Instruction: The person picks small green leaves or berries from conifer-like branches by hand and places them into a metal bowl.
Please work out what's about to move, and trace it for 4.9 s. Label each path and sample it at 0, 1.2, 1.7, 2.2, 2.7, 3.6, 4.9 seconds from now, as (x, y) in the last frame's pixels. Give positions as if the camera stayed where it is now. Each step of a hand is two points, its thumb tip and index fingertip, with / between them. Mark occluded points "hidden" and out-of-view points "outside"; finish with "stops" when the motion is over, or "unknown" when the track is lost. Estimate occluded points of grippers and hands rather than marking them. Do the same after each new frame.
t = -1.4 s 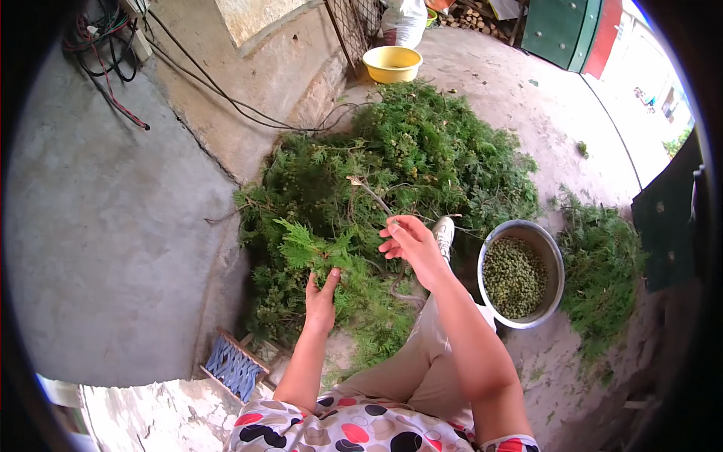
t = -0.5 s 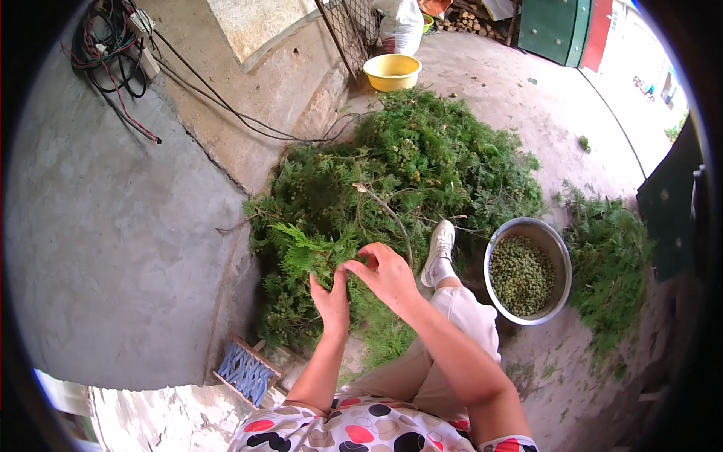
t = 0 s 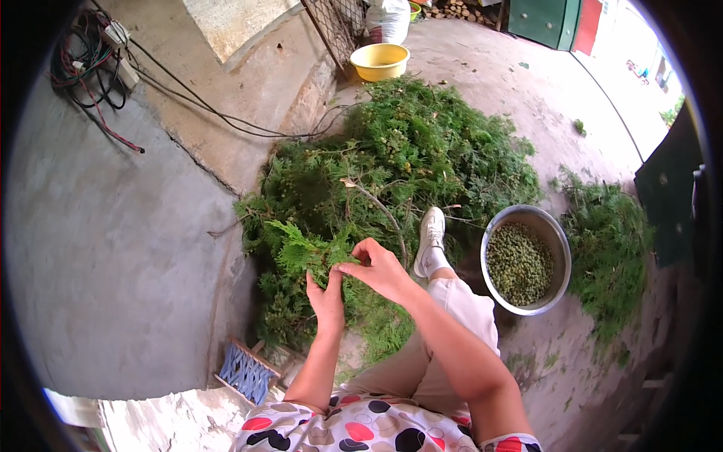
left hand: (334, 267)/(325, 259) (327, 274)/(319, 263) (337, 276)/(330, 265) (334, 277)/(328, 267) (332, 271)/(314, 270) (334, 265)/(326, 265) (342, 274)/(333, 267)
right hand: (345, 267)/(358, 255) (343, 280)/(353, 272) (349, 285)/(360, 275) (347, 288)/(361, 280) (380, 255)/(375, 256) (342, 285)/(354, 269) (344, 281)/(352, 274)

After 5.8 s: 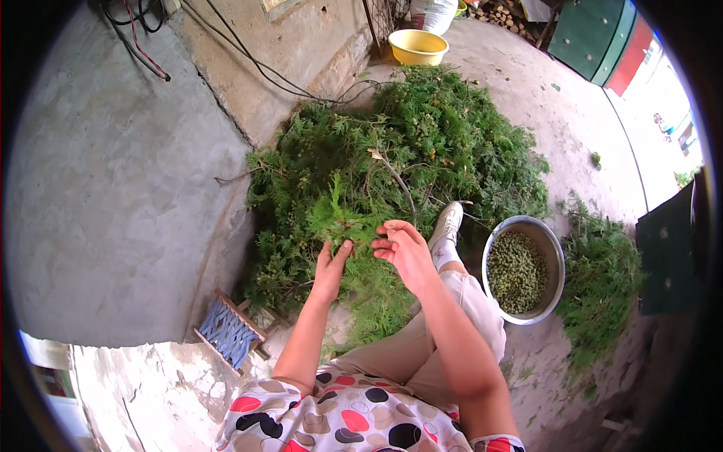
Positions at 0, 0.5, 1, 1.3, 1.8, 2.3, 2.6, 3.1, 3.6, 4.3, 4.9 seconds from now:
green conifer sprig: (345, 226) (352, 230) (356, 231) (349, 229) (343, 229) (348, 220) (366, 222) (353, 234) (351, 237) (341, 235) (348, 232)
left hand: (343, 240)/(335, 235) (359, 252)/(359, 245) (358, 253)/(355, 247) (355, 253)/(348, 243) (345, 251)/(349, 247) (355, 245)/(355, 243) (360, 256)/(361, 245) (354, 256)/(355, 251) (348, 256)/(352, 259) (347, 252)/(351, 259) (353, 262)/(350, 259)
right hand: (390, 230)/(385, 227) (375, 245)/(369, 245) (366, 253)/(369, 257) (369, 248)/(363, 253) (425, 221)/(419, 212) (466, 208)/(459, 207) (356, 263)/(363, 251) (359, 261)/(359, 252) (355, 261)/(353, 255) (357, 259)/(358, 251) (349, 256)/(363, 247)

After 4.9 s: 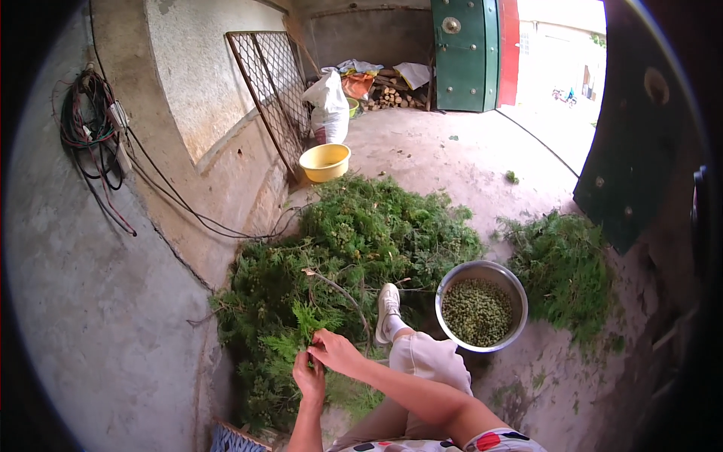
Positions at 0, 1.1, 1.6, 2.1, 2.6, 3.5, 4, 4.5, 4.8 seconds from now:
green conifer sprig: (303, 333) (287, 342) (302, 333) (313, 325) (307, 328) (311, 333) (308, 341) (306, 340) (302, 339)
left hand: (316, 355)/(313, 354) (300, 352)/(298, 352) (310, 344)/(306, 347) (319, 338)/(313, 341) (314, 343)/(313, 342) (317, 345)/(316, 348) (311, 358)/(314, 353) stops
right hand: (309, 350)/(319, 341) (330, 337)/(328, 342) (451, 252)/(434, 251) (331, 333)/(328, 320) (322, 338)/(326, 330) (348, 306)/(350, 301) (324, 334)/(321, 335) (321, 348)/(324, 342) (321, 337)/(322, 334)

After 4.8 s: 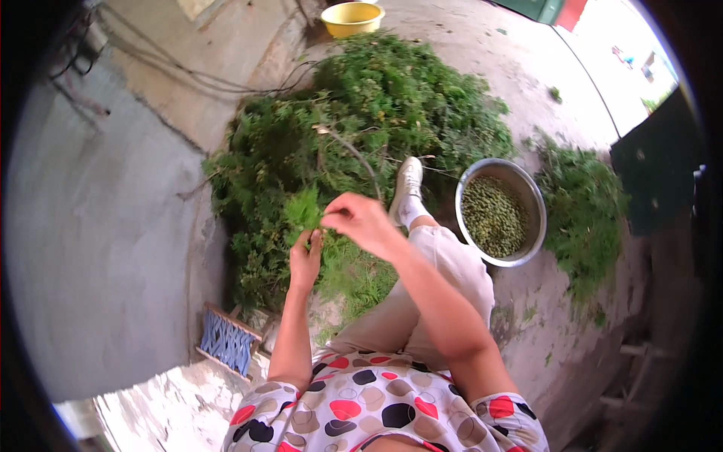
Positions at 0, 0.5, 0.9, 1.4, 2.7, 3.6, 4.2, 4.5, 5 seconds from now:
green conifer sprig: (306, 216) (331, 206) (331, 203) (313, 225) (331, 240) (315, 241) (316, 242) (313, 222) (322, 215)
left hand: (318, 234)/(317, 235) (349, 211)/(343, 211) (354, 205)/(348, 206) (350, 238)/(346, 235) (363, 251)/(362, 252) (340, 262)/(342, 258) (318, 251)/(313, 252) (319, 236)/(314, 238) (329, 238)/(323, 237)
right hand: (332, 219)/(334, 213) (518, 160)/(502, 147) (400, 170)/(397, 160) (351, 223)/(341, 210) (361, 206)/(337, 197) (353, 244)/(351, 242) (367, 189)/(358, 190) (501, 155)/(486, 140) (340, 222)/(335, 208)

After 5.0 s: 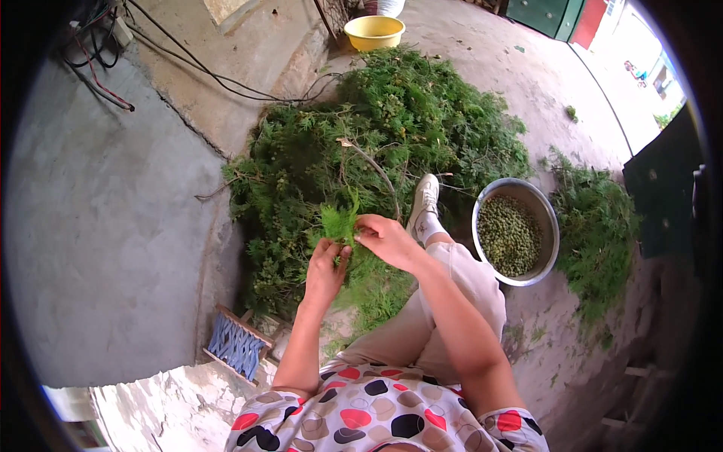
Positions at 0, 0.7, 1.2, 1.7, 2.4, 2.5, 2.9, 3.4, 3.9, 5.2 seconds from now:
green conifer sprig: (341, 228) (331, 229) (325, 236) (350, 226) (350, 230) (346, 235) (313, 242) (326, 240) (335, 237) (341, 230)
left hand: (347, 250)/(341, 250) (339, 250)/(341, 249) (326, 253)/(333, 255) (355, 250)/(349, 250) (356, 248)/(351, 244) (350, 251)/(347, 243) (313, 251)/(317, 254) (333, 254)/(340, 251) (343, 261)/(343, 254) (331, 254)/(328, 242)
right hand: (359, 235)/(355, 222) (349, 245)/(350, 229) (433, 186)/(430, 172) (390, 218)/(383, 209) (373, 243)/(381, 239) (364, 252)/(375, 247) (363, 240)/(362, 237) (515, 174)/(500, 163) (359, 248)/(352, 238) (354, 241)/(353, 238)

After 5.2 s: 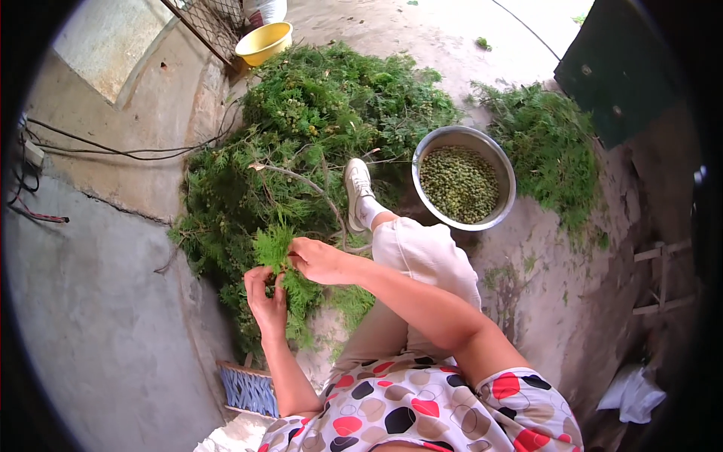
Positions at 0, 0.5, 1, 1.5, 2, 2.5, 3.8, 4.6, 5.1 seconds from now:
green conifer sprig: (277, 253) (272, 251) (259, 264) (263, 250) (273, 250) (256, 253) (275, 242) (263, 256) (264, 255)
left hand: (278, 279)/(270, 269) (272, 280)/(267, 272) (268, 276)/(257, 270) (281, 270)/(265, 264) (293, 271)/(274, 262) (268, 271)/(257, 263) (296, 260)/(287, 251) (274, 271)/(268, 262) (271, 275)/(270, 262)
right hand: (292, 258)/(291, 256) (284, 251)/(286, 263) (359, 157)/(345, 154) (320, 204)/(312, 204) (297, 268)/(295, 248) (282, 272)/(281, 262) (300, 254)/(300, 243) (301, 235)/(298, 222) (344, 182)/(333, 181)

